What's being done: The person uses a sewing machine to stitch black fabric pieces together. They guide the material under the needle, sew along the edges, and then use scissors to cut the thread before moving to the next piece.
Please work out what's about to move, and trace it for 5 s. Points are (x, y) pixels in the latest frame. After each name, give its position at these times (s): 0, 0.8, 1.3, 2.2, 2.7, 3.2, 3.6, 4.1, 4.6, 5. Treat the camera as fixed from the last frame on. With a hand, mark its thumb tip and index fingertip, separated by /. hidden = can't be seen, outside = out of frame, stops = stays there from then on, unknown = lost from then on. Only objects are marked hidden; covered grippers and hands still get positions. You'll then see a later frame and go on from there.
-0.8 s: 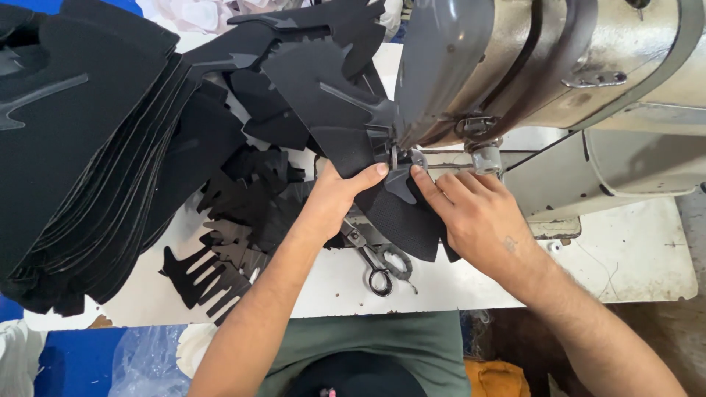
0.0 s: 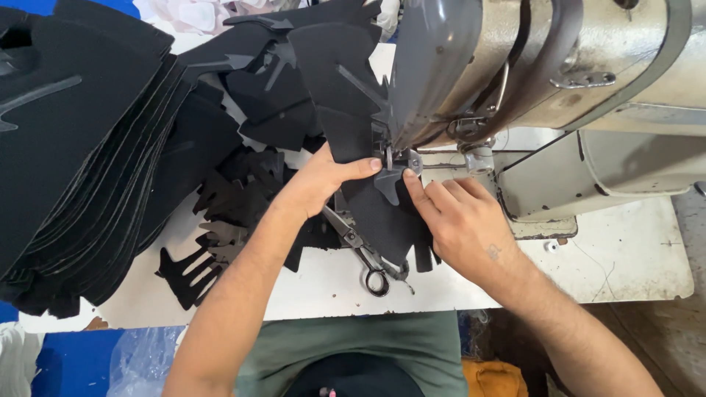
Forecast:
black fabric shoe upper with gray trim: (362, 141) (367, 148) (376, 185) (376, 184) (375, 189) (368, 183) (367, 180) (381, 159) stops
left hand: (375, 163)/(374, 140) (377, 170)/(368, 137) (376, 171)/(358, 109) (375, 172)/(363, 107) (378, 170)/(364, 118) (379, 163)/(388, 115) (378, 163)/(389, 107) (378, 172)/(375, 157) (377, 169)/(373, 148) (377, 168)/(370, 146)
right hand: (440, 216)/(410, 172) (446, 212)/(404, 175) (434, 214)/(396, 179) (432, 217)/(398, 177) (442, 213)/(399, 177) (435, 220)/(394, 173) (405, 267)/(394, 215) (459, 206)/(482, 166) (435, 223)/(453, 179) (433, 217)/(447, 176)

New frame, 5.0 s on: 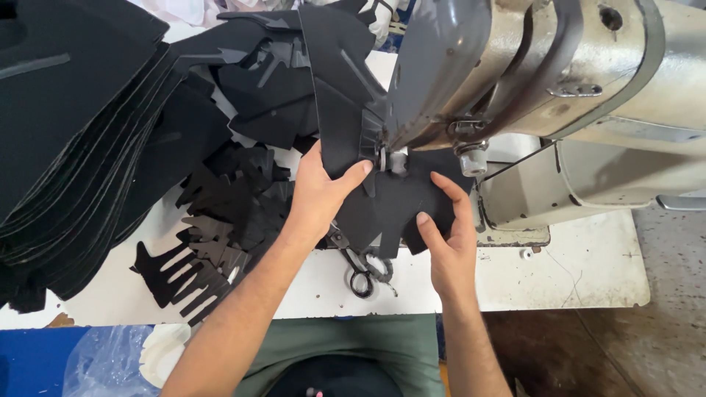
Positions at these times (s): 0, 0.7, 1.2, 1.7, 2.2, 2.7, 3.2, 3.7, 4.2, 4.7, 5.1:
black fabric shoe upper with gray trim: (373, 154) (371, 149) (368, 148) (331, 163) (333, 160) (353, 132) (362, 138) (368, 141) (372, 148) (371, 147) (357, 118)
left hand: (368, 166)/(361, 145) (369, 166)/(359, 147) (360, 156)/(360, 145) (379, 189)/(366, 179) (375, 179)/(370, 173) (366, 162)/(360, 142) (381, 173)/(376, 161) (371, 162)/(370, 152) (373, 170)/(367, 132) (374, 168)/(370, 129) (373, 156)/(351, 116)
right hand: (420, 215)/(434, 177) (429, 206)/(437, 172) (427, 208)/(435, 175) (434, 162)/(442, 141) (436, 162)/(441, 145) (425, 198)/(433, 179) (428, 200)/(435, 184) (419, 214)/(426, 198) (408, 222)/(415, 208) (407, 220)/(414, 205) (442, 207)/(447, 175)

